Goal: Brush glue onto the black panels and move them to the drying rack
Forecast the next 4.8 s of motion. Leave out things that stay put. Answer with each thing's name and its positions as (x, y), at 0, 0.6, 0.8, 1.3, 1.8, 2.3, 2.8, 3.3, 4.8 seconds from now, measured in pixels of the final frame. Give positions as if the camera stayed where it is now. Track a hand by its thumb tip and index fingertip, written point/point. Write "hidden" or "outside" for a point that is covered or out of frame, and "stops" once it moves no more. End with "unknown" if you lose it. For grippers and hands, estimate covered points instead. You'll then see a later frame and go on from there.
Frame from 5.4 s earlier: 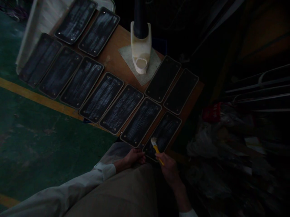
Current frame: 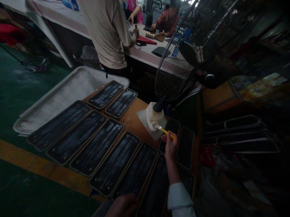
yellow-handled glue brush: (165, 131) (192, 133) (190, 128) (186, 128) (182, 159) (185, 125) (178, 153) (180, 123) (201, 136)
left hand: (140, 205)/(140, 208) (161, 156)/(164, 153) (163, 152)/(166, 149) (164, 151)/(166, 149) (163, 152)/(165, 149) (163, 151)/(165, 149) (163, 151)/(164, 149) (163, 151)/(164, 148) (181, 163)/(183, 160)
right hand: (169, 134)/(169, 132) (194, 134)/(192, 132) (191, 130)/(189, 127) (187, 131)/(184, 128) (184, 162)/(180, 158) (186, 126)/(183, 124) (180, 155)/(176, 152) (181, 125)/(179, 123) (202, 139)/(199, 136)

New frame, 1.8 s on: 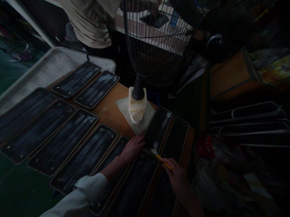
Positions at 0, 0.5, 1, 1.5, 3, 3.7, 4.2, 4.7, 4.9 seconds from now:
yellow-handled glue brush: (162, 159) (172, 115) (157, 151) (167, 113) (194, 130) (187, 170) (189, 130) (184, 163) (189, 141)
left hand: (144, 148)/(147, 144) (144, 147)/(147, 144) (143, 147)/(146, 144) (143, 147)/(145, 143) (164, 162)/(168, 158) (167, 162)/(166, 160) stops
right hand: (164, 164)/(160, 159) (173, 117)/(171, 115) (159, 154)/(156, 151) (167, 115)/(165, 113) (195, 133)/(192, 130) (192, 174)/(186, 169) (190, 135)/(188, 131) (189, 169)/(184, 165) (191, 146)/(188, 142)

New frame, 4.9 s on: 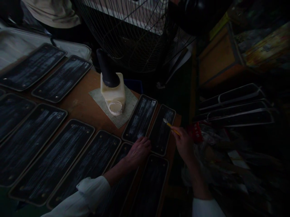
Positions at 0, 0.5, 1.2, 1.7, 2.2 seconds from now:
yellow-handled glue brush: (171, 127) (160, 135) (161, 154) (155, 103) (145, 139)
left hand: (151, 152)/(150, 150) (150, 151)/(150, 150) (150, 151)/(149, 150) (129, 140)/(131, 135) (126, 139)/(128, 133)
right hand: (173, 132)/(171, 128) (162, 142)/(158, 138) (165, 155)/(160, 152) (156, 106)/(153, 104) (147, 143)/(143, 139)

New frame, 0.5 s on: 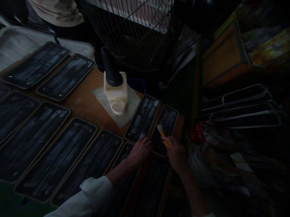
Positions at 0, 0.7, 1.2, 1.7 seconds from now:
yellow-handled glue brush: (163, 136) (164, 156) (159, 103) (147, 139)
left hand: (153, 152)/(152, 150) (153, 151)/(151, 151) (131, 140)/(133, 135) (128, 139)/(130, 133)
right hand: (165, 143)/(161, 138) (168, 157)/(163, 153) (159, 106)/(157, 104) (149, 143)/(146, 139)

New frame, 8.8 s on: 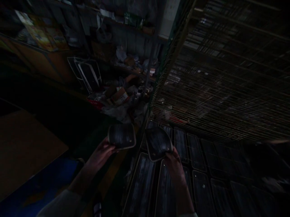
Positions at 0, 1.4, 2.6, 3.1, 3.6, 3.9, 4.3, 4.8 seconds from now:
short black panel: (122, 136) hidden hidden (149, 132) stops
short black panel: (159, 143) hidden hidden (164, 137) stops
long black panel: hidden hidden hidden hidden hidden (210, 165) (190, 146) (183, 145)
long black panel: hidden outside outside outside outside (264, 213) (211, 154) (197, 151)
left hand: (115, 146)/(115, 140) (97, 176)/(92, 179) unknown

